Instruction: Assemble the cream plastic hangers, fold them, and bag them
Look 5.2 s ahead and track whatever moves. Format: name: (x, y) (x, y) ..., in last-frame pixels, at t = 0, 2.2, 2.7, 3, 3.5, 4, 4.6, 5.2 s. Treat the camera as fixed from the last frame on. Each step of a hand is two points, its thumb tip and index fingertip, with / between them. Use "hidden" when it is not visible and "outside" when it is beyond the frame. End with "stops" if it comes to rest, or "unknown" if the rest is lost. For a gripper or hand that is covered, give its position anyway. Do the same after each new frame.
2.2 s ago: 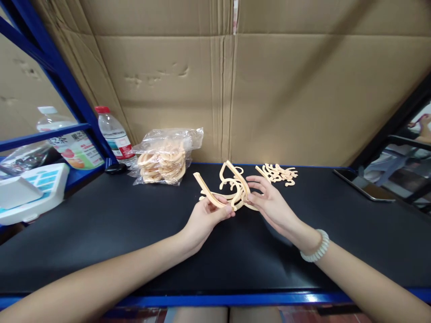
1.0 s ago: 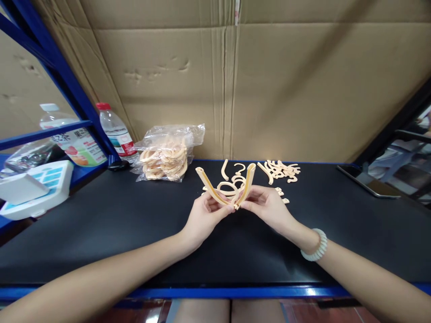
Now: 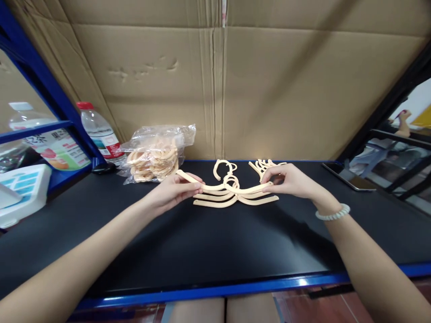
cream plastic hanger: (227, 186) (233, 198) (233, 198) (233, 198) (233, 198) (233, 198) (233, 198) hidden
cream hanger arm: (253, 189) (256, 206) stops
cream hanger hook: (232, 167) (232, 167) (232, 167) (232, 167) (232, 167) (230, 167) (256, 170) (243, 186)
cream hanger arm: (216, 169) (216, 169) (216, 169) (216, 169) (216, 169) (216, 166) (212, 175) (211, 192)
left hand: (203, 187)/(201, 183) (201, 220)/(218, 211) (201, 221)/(219, 214) (201, 220)/(218, 215) (211, 182)/(221, 177) (221, 171)/(213, 169) (214, 177)/(216, 177) (222, 198)/(212, 195)

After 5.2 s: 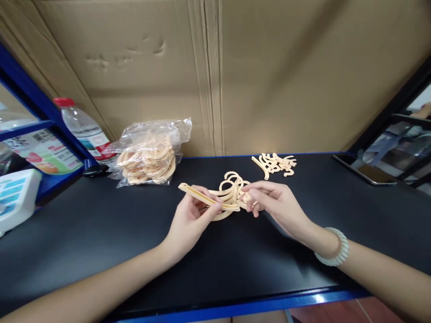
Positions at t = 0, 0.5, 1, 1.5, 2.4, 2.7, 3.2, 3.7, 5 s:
cream hanger hook: (248, 197) (249, 189) (241, 215) (252, 219) (241, 222) (238, 219) (234, 218) (234, 218) (233, 226)
cream hanger arm: (209, 199) (206, 207) (211, 227) (215, 233) (207, 218) (203, 217) stops
cream hanger arm: (261, 166) (261, 166) (261, 166) (261, 166) (260, 166) (263, 167) (246, 168) (256, 175) (255, 194)
left hand: (222, 204)/(210, 200) (224, 208)/(212, 208) (228, 219)/(217, 217) (233, 221)/(220, 223) (237, 222)/(224, 216) (233, 219)/(222, 213) (233, 220)/(222, 211) (235, 224)/(223, 210) (236, 229)/(222, 216)
right hand: (248, 193)/(242, 192) (244, 204)/(247, 192) (243, 211)/(242, 211) (244, 212)/(250, 210) (271, 175)/(264, 179) (267, 168)/(263, 169) (263, 178)/(258, 179) (252, 199)/(249, 199) (238, 230)/(235, 222)

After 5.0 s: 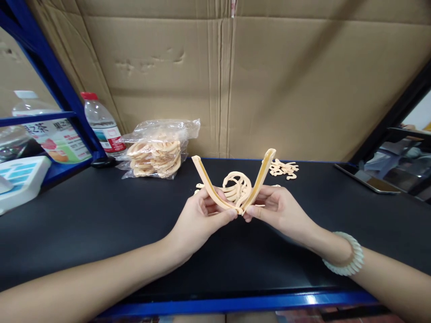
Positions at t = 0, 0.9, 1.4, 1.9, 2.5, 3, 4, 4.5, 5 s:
cream plastic hanger: hidden (240, 204) (240, 204) (240, 203) (233, 172) stops
cream hanger hook: (242, 187) (233, 165) (239, 185) (237, 185) (231, 163) stops
cream hanger arm: (210, 190) (194, 179) (213, 211) (211, 209) (214, 176) (221, 178) stops
cream hanger arm: (259, 182) (260, 188) (265, 211) (257, 207) hidden hidden (256, 181) stops
cream plastic hanger: (237, 194) (237, 194) (237, 194) (241, 194) (234, 169) stops
cream plastic hanger: (236, 187) (236, 187) (236, 187) (239, 187) (233, 165) stops
left hand: (240, 214)/(226, 202) (214, 180)/(206, 181) (207, 205)/(207, 202) (241, 250)/(236, 206) (231, 196)/(227, 173) (219, 184)/(230, 174) (212, 187)/(222, 182) (216, 187)/(221, 183) (216, 185)/(222, 184)
right hand: (242, 212)/(239, 207) (263, 190)/(266, 189) (278, 209)/(280, 207) (248, 214)/(246, 189) (239, 181)/(239, 167) (239, 177)/(243, 164) (282, 158)/(278, 160) (283, 164)/(283, 166) (285, 155)/(285, 157)

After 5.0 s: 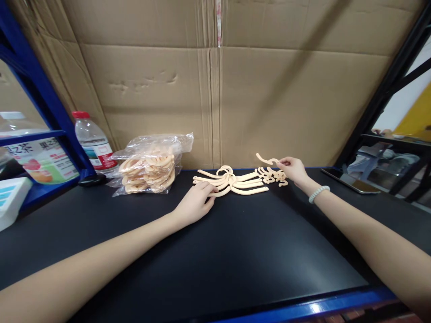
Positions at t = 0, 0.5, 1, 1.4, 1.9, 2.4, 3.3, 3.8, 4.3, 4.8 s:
cream hanger hook: (226, 175) (226, 174) (227, 173) (225, 172) (225, 173) (226, 174) (220, 165) (228, 179) (228, 196) (227, 195)
cream hanger arm: (218, 193) (216, 190) (216, 189) (215, 188) (215, 189) (215, 189) (211, 188) (213, 202) (210, 208) (209, 207)
cream hanger arm: (251, 191) (249, 195) (247, 190) (246, 189) (246, 190) (246, 190) (246, 185) (253, 201) (251, 209) (249, 207)
small notched cream hanger tip: (271, 161) (267, 168) (277, 172) (275, 174) (274, 175) (275, 175) (279, 173) (287, 198) (289, 208) (288, 206)
left hand: (212, 196)/(218, 195) (211, 193)/(218, 191) (210, 192)/(217, 192) (209, 193)/(218, 192) (209, 194)/(217, 192) (210, 193)/(217, 192) (212, 191)/(218, 186) (209, 205)/(216, 205) (205, 209)/(210, 211) (205, 207)/(207, 206)
right hand: (276, 163)/(277, 165) (262, 184)/(265, 182) (265, 182)/(269, 185) (262, 185)/(267, 187) (263, 188)/(270, 187) (261, 188)/(269, 188) (273, 171)/(272, 172) (287, 196)/(283, 194) (284, 206)/(286, 204) (282, 205)/(283, 203)

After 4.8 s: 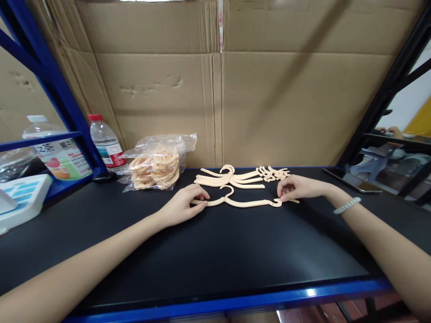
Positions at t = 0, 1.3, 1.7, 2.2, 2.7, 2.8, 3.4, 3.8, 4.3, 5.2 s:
cream plastic hanger: (229, 182) (229, 182) (229, 182) (229, 182) (230, 182) (230, 182) (230, 183) (230, 178) (235, 164) (231, 175)
left hand: (207, 201)/(209, 202) (200, 191)/(202, 182) (201, 191)/(202, 181) (200, 189)/(202, 181) (199, 189)/(201, 183) (199, 189)/(201, 183) (199, 190)/(201, 183) (198, 189)/(201, 184) (201, 187)/(202, 180) (207, 190)/(207, 194)
right hand: (280, 201)/(281, 200) (281, 175)/(282, 179) (278, 177)/(279, 181) (276, 181)/(275, 184) (268, 183)/(265, 184) (265, 185)/(263, 184) (262, 187)/(263, 189) (262, 187)/(266, 187) (266, 179)/(273, 179) (263, 189)/(268, 188)

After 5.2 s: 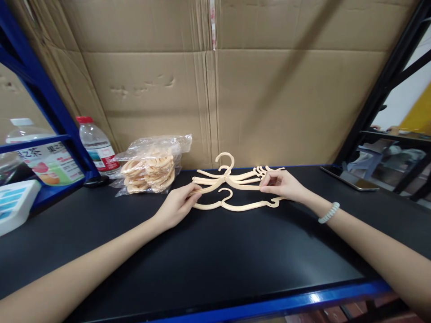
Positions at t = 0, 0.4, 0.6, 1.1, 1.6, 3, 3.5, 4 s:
right hand: (260, 190)/(265, 189) (276, 172)/(275, 174) (281, 180)/(279, 180) (281, 166)/(279, 172) (269, 171)/(267, 173) (260, 187)/(266, 187) (259, 189)/(267, 186) (261, 178)/(260, 179)

